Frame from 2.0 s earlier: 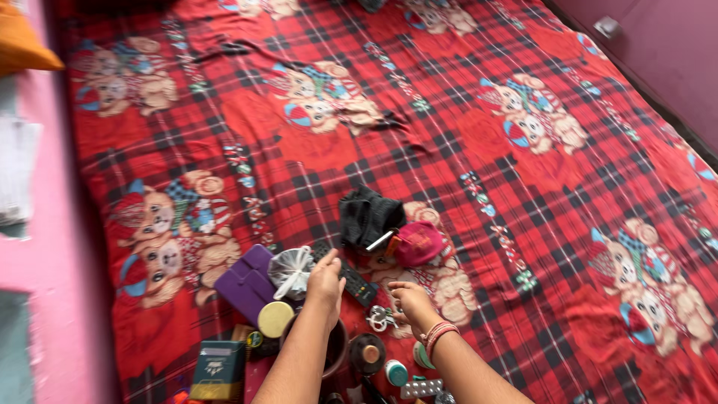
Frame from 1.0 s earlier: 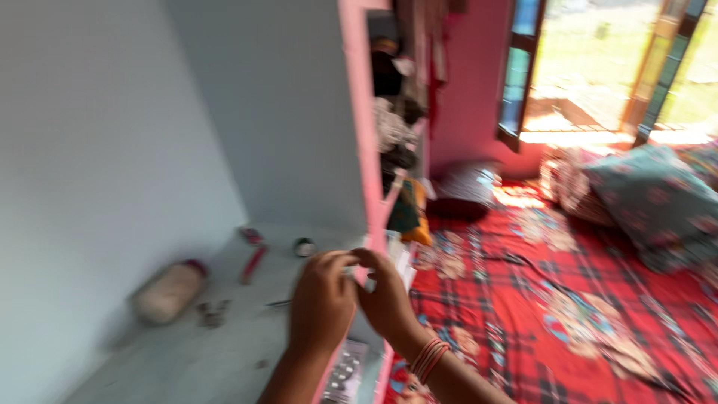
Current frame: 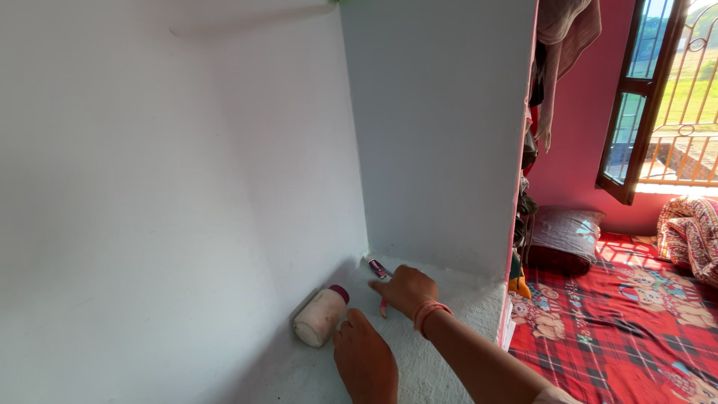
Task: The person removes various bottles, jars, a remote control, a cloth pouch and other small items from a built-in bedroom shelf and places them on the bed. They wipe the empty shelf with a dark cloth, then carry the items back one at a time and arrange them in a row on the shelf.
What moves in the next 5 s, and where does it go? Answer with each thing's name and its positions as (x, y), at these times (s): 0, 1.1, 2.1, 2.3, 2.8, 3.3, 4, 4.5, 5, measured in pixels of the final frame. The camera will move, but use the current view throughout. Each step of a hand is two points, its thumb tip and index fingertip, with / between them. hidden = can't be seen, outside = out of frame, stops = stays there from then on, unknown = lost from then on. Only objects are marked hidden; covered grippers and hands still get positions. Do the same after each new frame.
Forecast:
white jar with maroon cap: (321, 315) (319, 319) outside outside outside outside outside outside hidden
bunch of small cosmetics (maroon tube, red pencil): (380, 281) (352, 293) outside outside outside outside hidden hidden hidden
left hand: (375, 334)/(368, 335) (318, 320)/(285, 329) outside outside outside outside outside outside outside
right hand: (378, 287)/(398, 300) (345, 289)/(352, 292) outside outside outside outside outside outside outside

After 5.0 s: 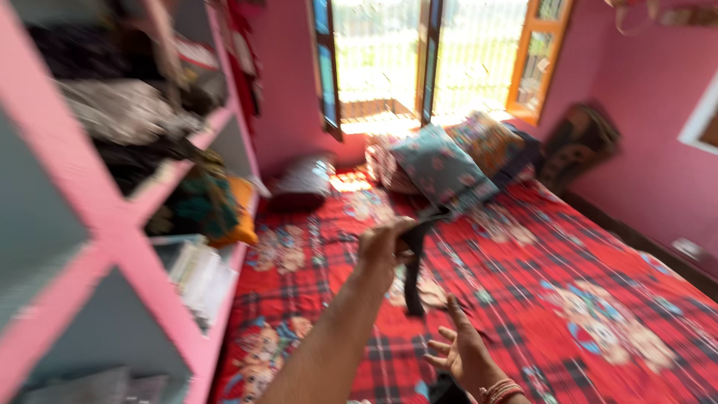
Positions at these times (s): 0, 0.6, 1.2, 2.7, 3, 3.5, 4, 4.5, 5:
dark grey wiping cloth: (415, 252) (252, 249) (60, 253) (3, 267) outside (64, 281) outside outside outside
left hand: (405, 223)/(406, 227) (199, 240)/(207, 218) outside outside outside outside unknown
right hand: (456, 300)/(451, 307) (225, 235)/(225, 236) outside outside outside outside outside outside outside

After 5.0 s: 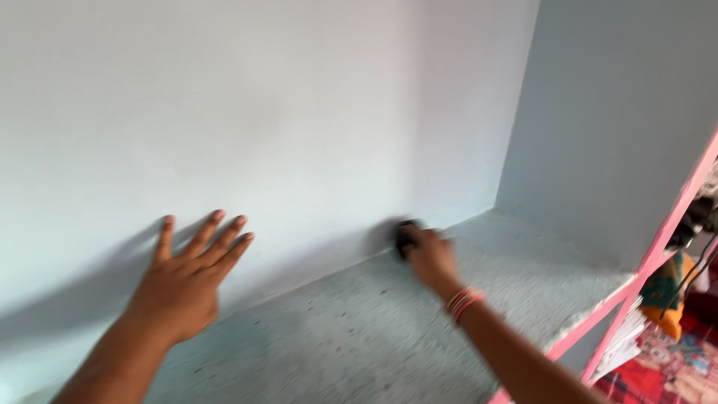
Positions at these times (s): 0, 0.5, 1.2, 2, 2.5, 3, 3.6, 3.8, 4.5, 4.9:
dark grey wiping cloth: (406, 238) (253, 303) (62, 388) outside outside (212, 365) outside outside outside outside
left hand: (191, 281)/(250, 235) (77, 309)/(139, 257) outside outside outside unknown
right hand: (408, 250)/(403, 229) (256, 324)/(253, 300) (101, 398)/(68, 369) outside/(39, 400) outside (256, 378)/(202, 344) outside outside outside/(121, 399) outside

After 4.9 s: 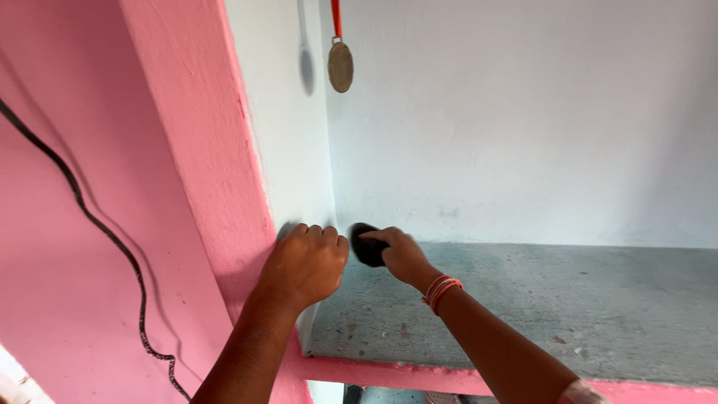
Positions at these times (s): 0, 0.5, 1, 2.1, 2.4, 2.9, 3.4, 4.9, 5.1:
dark grey wiping cloth: (367, 245) (325, 362) (537, 277) (596, 377) outside outside outside outside outside
left hand: (325, 255)/(321, 264) (324, 254)/(320, 263) (324, 257)/(320, 265) (536, 400)/(533, 341) outside outside outside outside outside
right hand: (390, 253)/(363, 238) (354, 366)/(317, 370) (555, 291)/(535, 263) outside/(627, 366) outside outside unknown

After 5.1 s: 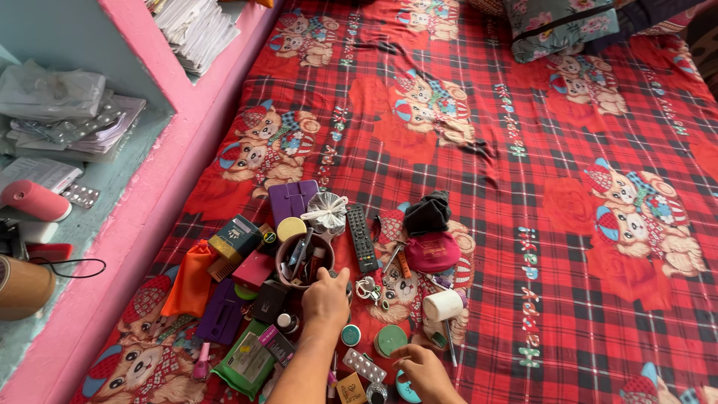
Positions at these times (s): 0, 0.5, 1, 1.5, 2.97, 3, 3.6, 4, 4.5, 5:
dark grey wiping cloth: (334, 276) (336, 318) (334, 366) (329, 352) (347, 385) (349, 380) outside (393, 387) (415, 373) outside
brown bottle with yellow label: hidden (350, 340) outside outside outside outside outside outside outside outside
left hand: (338, 290)/(341, 274) (342, 329)/(328, 314) outside/(324, 369) outside outside outside outside outside outside outside
right hand: (401, 363)/(394, 358) (395, 376)/(386, 360) outside outside outside outside outside outside outside outside

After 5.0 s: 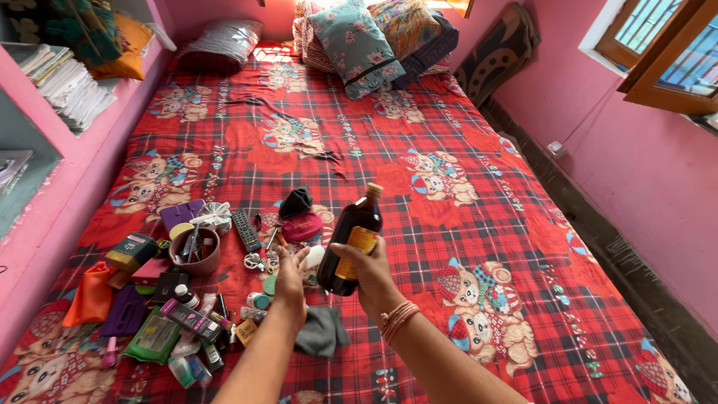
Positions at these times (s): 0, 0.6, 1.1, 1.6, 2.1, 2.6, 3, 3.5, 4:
brown bottle with yellow label: (351, 244) (95, 279) hidden hidden hidden hidden hidden hidden hidden
left hand: (278, 247)/(309, 247) (68, 272)/(140, 253) outside unknown
right hand: (337, 245)/(356, 234) (107, 306)/(139, 248) outside unknown

